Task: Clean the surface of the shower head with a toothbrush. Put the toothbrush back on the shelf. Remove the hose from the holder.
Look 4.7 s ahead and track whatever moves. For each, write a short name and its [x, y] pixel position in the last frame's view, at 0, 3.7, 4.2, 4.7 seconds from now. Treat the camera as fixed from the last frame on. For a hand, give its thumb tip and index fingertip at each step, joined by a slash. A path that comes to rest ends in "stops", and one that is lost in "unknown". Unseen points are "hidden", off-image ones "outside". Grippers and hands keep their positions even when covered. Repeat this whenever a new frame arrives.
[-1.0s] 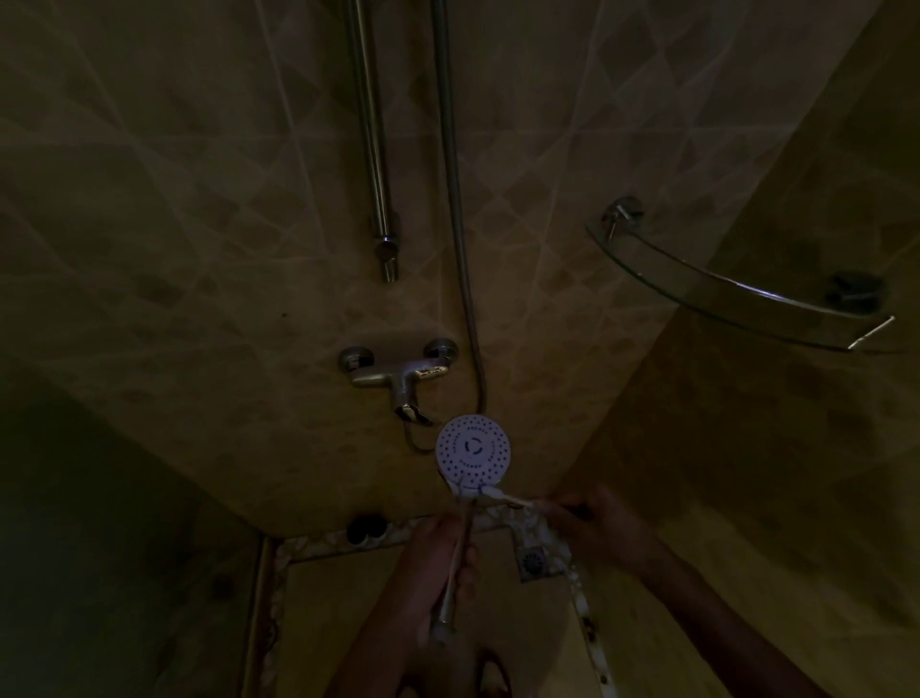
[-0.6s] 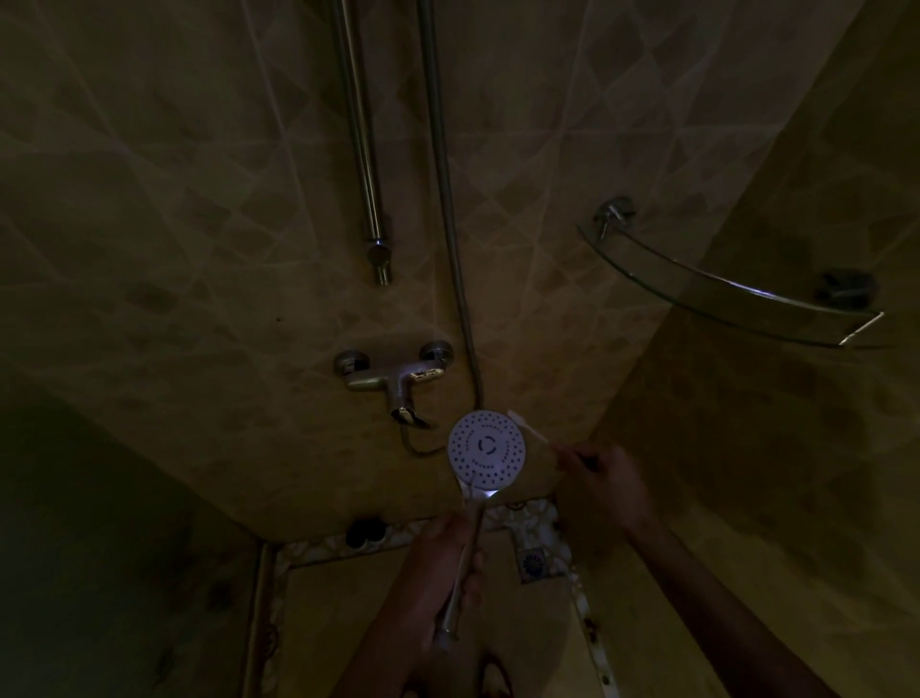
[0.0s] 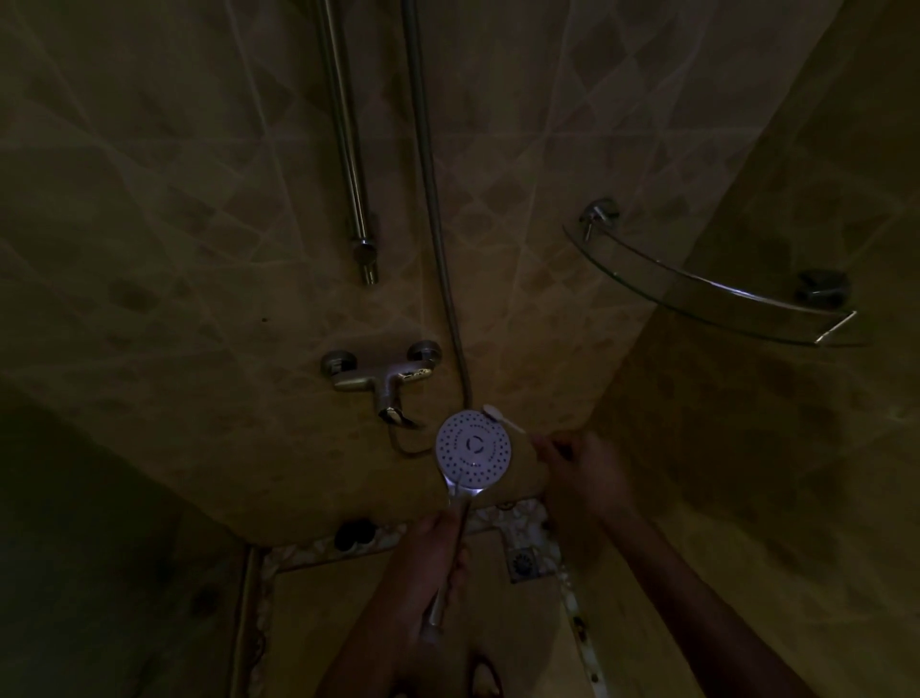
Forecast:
white toothbrush: [526, 433] [875, 63] stops

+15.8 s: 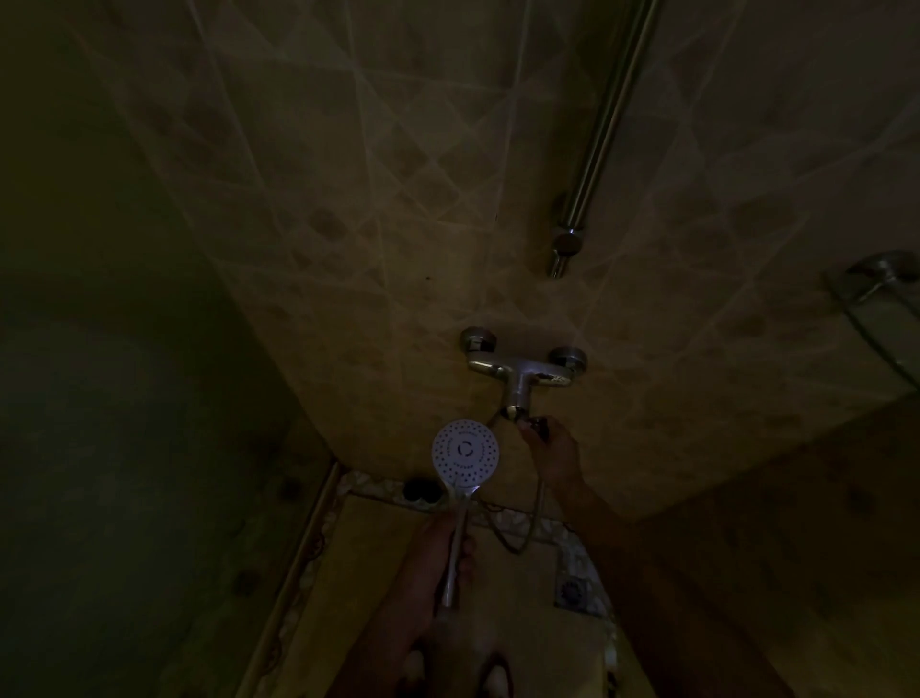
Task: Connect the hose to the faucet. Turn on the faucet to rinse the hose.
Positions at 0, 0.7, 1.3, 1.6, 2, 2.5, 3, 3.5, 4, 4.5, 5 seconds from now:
round chrome shower head: [464, 486] [456, 486] [468, 507] [481, 522] [491, 529] [477, 525] [458, 518] [448, 521] [472, 533] [481, 550] [480, 557]
flexible metal shower hose: [517, 551] [516, 553] [550, 586] [571, 611] [550, 610] [523, 628] [519, 593] [495, 628] [515, 628] [558, 666] [530, 673]
left hand: [460, 512]/[467, 533] [452, 507]/[464, 533] [463, 529]/[467, 558] [473, 548]/[481, 572] [481, 556]/[489, 582] [467, 551]/[477, 582] [446, 539]/[460, 569] [436, 540]/[445, 567] [465, 556]/[476, 587] [475, 568]/[481, 600] [472, 577]/[478, 609]
right hand: [521, 422]/[526, 436] [519, 423]/[522, 438] [570, 479]/[577, 485] [577, 517]/[577, 502] [538, 540]/[563, 542] [490, 531]/[514, 532] [496, 511]/[519, 511] [477, 525]/[501, 530] [526, 529]/[542, 524] [543, 573]/[567, 581] [546, 559]/[569, 555]

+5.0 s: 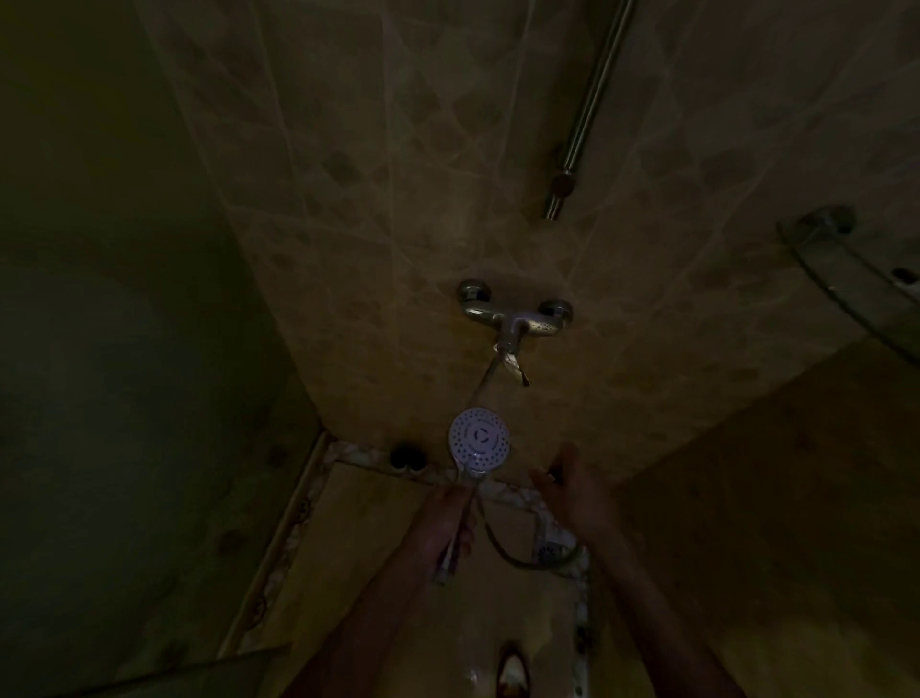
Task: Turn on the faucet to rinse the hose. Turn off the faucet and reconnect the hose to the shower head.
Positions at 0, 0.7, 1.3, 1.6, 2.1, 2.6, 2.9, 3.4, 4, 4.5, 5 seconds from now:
round chrome shower head: [474, 469] [479, 468] [477, 461] [465, 455] [445, 441] [445, 436] [444, 435] [450, 432] [461, 400] [452, 398] [451, 396]
flexible metal shower hose: [516, 563] [534, 549] [522, 553] [515, 523] [530, 479] [524, 488] [522, 484] [519, 506] [519, 573] [512, 599] [517, 600]
left hand: [466, 487]/[472, 512] [472, 478]/[477, 505] [468, 473]/[478, 505] [454, 472]/[464, 497] [437, 465]/[448, 481] [438, 454]/[445, 468] [440, 454]/[449, 475] [446, 454]/[457, 470] [480, 439]/[487, 435] [481, 429]/[485, 423] [482, 426]/[487, 416]
right hand: [533, 469]/[553, 467] [531, 456]/[551, 456] [517, 445]/[537, 446] [529, 416]/[543, 424] [519, 388]/[539, 385] [524, 376]/[537, 388] [532, 386]/[543, 392] [540, 424]/[535, 433] [523, 535]/[531, 522] [511, 537]/[524, 532] [519, 524]/[518, 518]

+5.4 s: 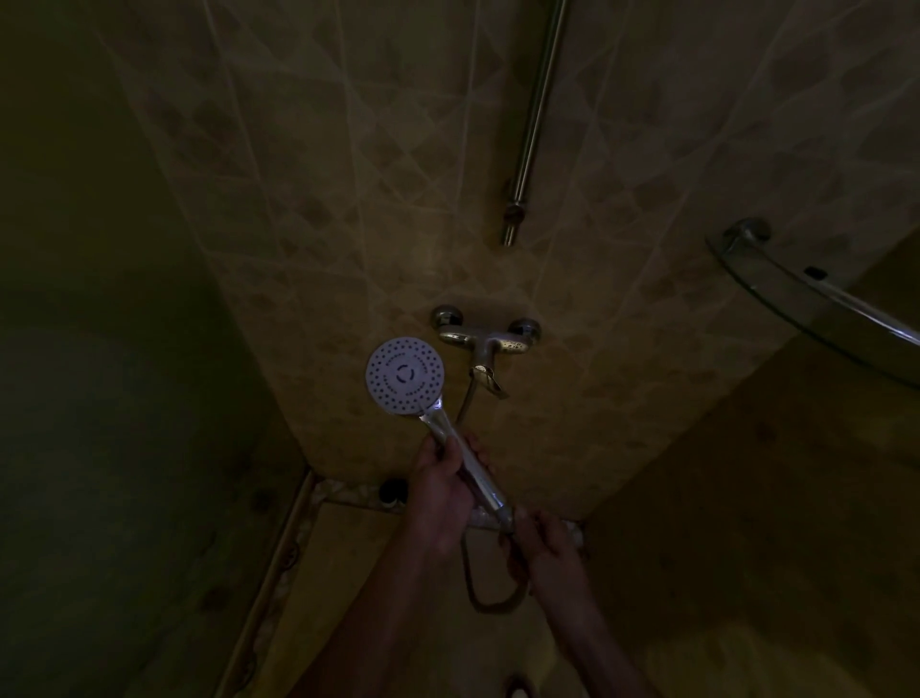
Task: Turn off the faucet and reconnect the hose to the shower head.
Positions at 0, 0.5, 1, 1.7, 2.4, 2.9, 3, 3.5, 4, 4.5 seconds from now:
round chrome shower head: [428, 410] [428, 402] [402, 402] [394, 398] [395, 401] [392, 393] [391, 392] [398, 390] [390, 392] [384, 392]
flexible metal shower hose: [480, 606] [510, 622] [488, 588] [499, 593] [476, 612] [477, 635] [482, 620] [473, 624] [474, 604] [490, 599]
left hand: [459, 437]/[464, 426] [460, 434]/[463, 420] [438, 427]/[441, 416] [429, 424]/[432, 419] [439, 427]/[432, 417] [432, 420]/[432, 414] [433, 419]/[434, 415] [435, 419]/[436, 415] [429, 420]/[427, 412] [427, 415]/[425, 410]
right hand: [513, 511]/[507, 534] [498, 518]/[494, 547] [486, 509]/[478, 511] [477, 502]/[475, 528] [477, 506]/[468, 512] [471, 501]/[473, 502] [472, 504]/[472, 506] [463, 515]/[482, 505] [477, 494]/[477, 529] [474, 507]/[483, 495]

